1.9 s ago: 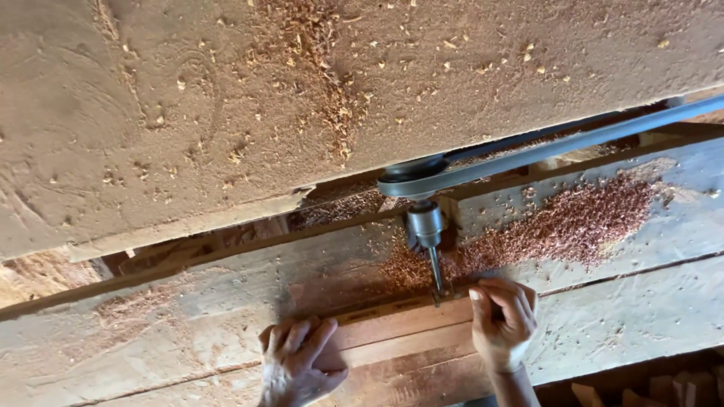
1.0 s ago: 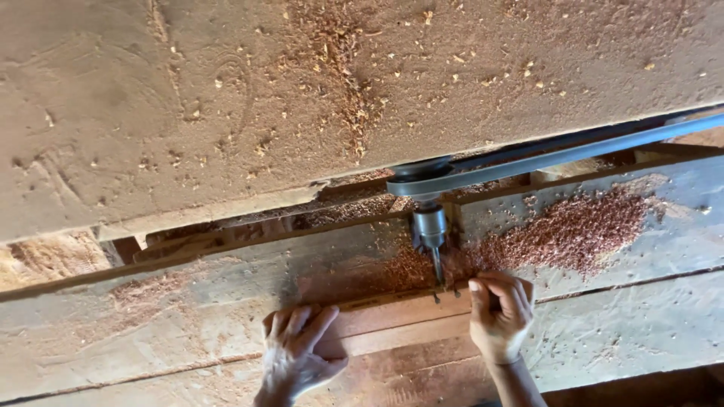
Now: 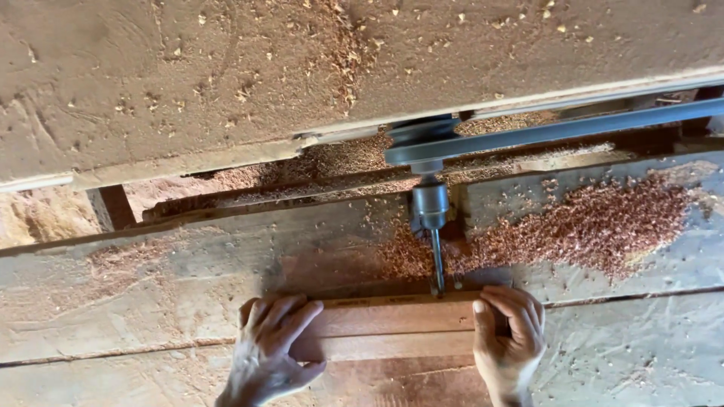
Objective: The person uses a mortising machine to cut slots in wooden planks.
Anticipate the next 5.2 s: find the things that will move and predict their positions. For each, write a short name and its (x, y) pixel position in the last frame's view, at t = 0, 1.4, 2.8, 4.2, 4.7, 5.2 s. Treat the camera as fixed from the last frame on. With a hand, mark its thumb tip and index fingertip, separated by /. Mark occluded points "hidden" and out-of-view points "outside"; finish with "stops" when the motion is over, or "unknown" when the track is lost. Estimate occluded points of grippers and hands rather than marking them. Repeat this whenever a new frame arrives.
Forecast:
reddish wooden plank with slots: (387, 329) (376, 326) (375, 320) (379, 332) (374, 327) (368, 325)
right hand: (479, 300)/(487, 294) (469, 289)/(473, 290) (468, 278)/(470, 284) (470, 301)/(479, 298) (466, 292)/(470, 293) (462, 287)/(467, 289)

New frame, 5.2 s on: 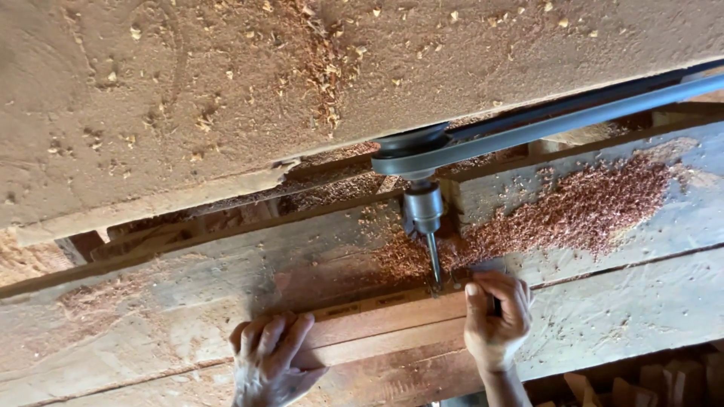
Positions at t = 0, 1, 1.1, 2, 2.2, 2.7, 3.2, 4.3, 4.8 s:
reddish wooden plank with slots: (379, 330) (380, 325) (379, 325) (391, 327) (395, 332) (390, 331) (388, 328) (394, 328) (388, 335)
left hand: (321, 364)/(308, 318) (326, 359)/(306, 313) (331, 354)/(306, 313) (334, 360)/(318, 310) (339, 364)/(318, 313) (327, 368)/(314, 317) (329, 365)/(311, 315) (329, 362)/(313, 316) (340, 363)/(309, 322)
right hand: (472, 282)/(477, 284) (475, 277)/(477, 279) (475, 277)/(476, 279) (477, 284)/(483, 287) (485, 294)/(492, 294) (482, 290)/(489, 289) (476, 280)/(479, 285) (487, 280)/(494, 286) (481, 297)/(487, 294)

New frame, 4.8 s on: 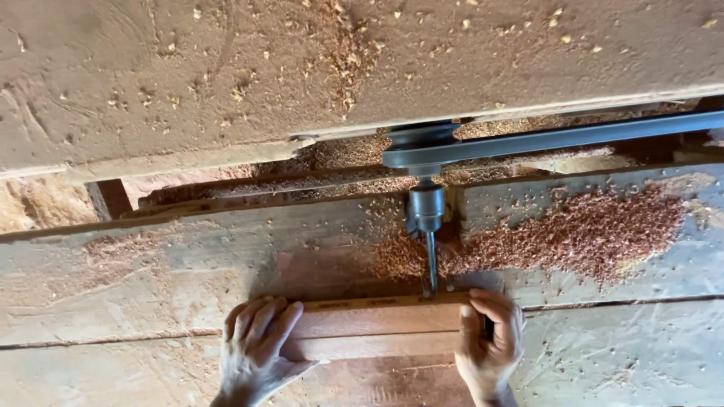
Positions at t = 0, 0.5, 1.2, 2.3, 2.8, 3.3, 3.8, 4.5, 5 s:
reddish wooden plank with slots: (371, 329) (373, 331) (361, 324) (358, 322) (356, 317) (359, 317) (371, 325) stops
left hand: (321, 352)/(296, 304) (318, 357)/(297, 306) (302, 348)/(294, 302) (301, 346)/(287, 298) (304, 344)/(285, 294) (306, 344)/(288, 296) (313, 353)/(299, 297) (310, 348)/(294, 300) (299, 349)/(293, 297)
right hand: (467, 305)/(473, 302) (472, 305)/(480, 302) (458, 292)/(464, 294) (459, 289)/(459, 292) (457, 282)/(458, 285) (464, 280)/(464, 280) (473, 302)/(475, 303) (471, 286)/(474, 288) (473, 298)/(479, 301)

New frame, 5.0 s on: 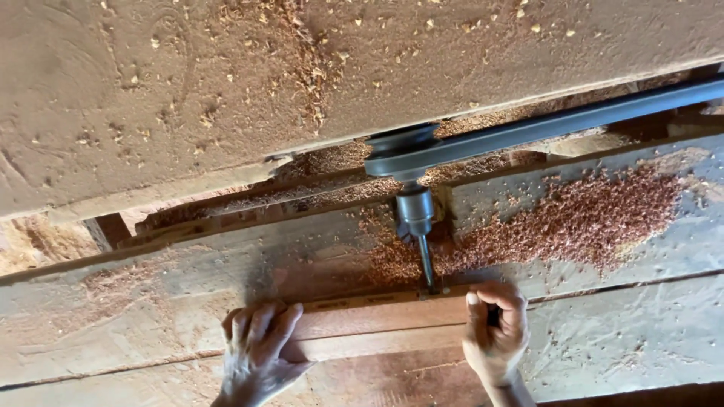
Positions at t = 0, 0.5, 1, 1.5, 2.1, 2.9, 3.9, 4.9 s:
left hand: (307, 357)/(295, 308) (310, 356)/(294, 306) (318, 351)/(293, 306) (313, 354)/(290, 307) (313, 362)/(294, 313) (312, 360)/(293, 316) (320, 365)/(303, 309) (318, 355)/(300, 311)
right hand: (473, 293)/(478, 296) (467, 282)/(471, 288) (469, 282)/(472, 289) (465, 287)/(467, 295) (470, 295)/(475, 296) (457, 283)/(460, 287) (458, 293)/(462, 299) (451, 291)/(457, 295)

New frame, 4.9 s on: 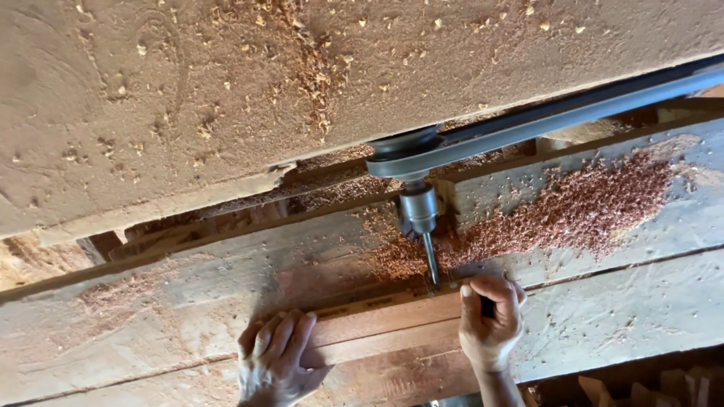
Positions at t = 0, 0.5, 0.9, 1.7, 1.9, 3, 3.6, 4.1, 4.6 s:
left hand: (331, 357)/(310, 316) (328, 355)/(309, 311) (326, 352)/(307, 310) (325, 350)/(307, 309) (323, 347)/(308, 308) (323, 339)/(305, 305) (318, 336)/(304, 302) (331, 351)/(309, 306) (334, 355)/(310, 307)
right hand: (464, 285)/(471, 289) (463, 279)/(468, 282) (461, 279)/(465, 283) (464, 273)/(467, 277) (465, 275)/(467, 279) (469, 270)/(469, 274) (468, 266)/(470, 269) (473, 287)/(476, 291) (478, 278)/(484, 282)

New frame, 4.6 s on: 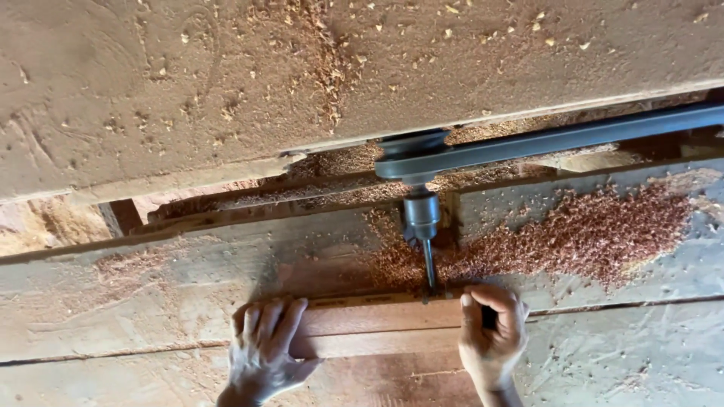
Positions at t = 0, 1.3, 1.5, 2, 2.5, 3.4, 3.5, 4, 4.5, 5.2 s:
reddish wooden plank with slots: (376, 328) (370, 325) (370, 326) (371, 327) (368, 327) (385, 326) (382, 326) (393, 322) (415, 338) outside
left hand: (318, 355)/(300, 302) (316, 347)/(294, 301) (319, 349)/(297, 300) (328, 351)/(298, 300) (324, 351)/(293, 304) (341, 356)/(309, 301) (339, 353)/(306, 303) (352, 355)/(320, 300) (383, 374)/(346, 324) (629, 372)/(632, 379)
right hand: (468, 294)/(472, 297) (463, 290)/(464, 294) (462, 299)/(465, 302) (467, 299)/(469, 303) (460, 298)/(463, 300) (478, 296)/(480, 297) (475, 295)/(473, 296) (485, 282)/(485, 289) (493, 298)/(497, 300) outside

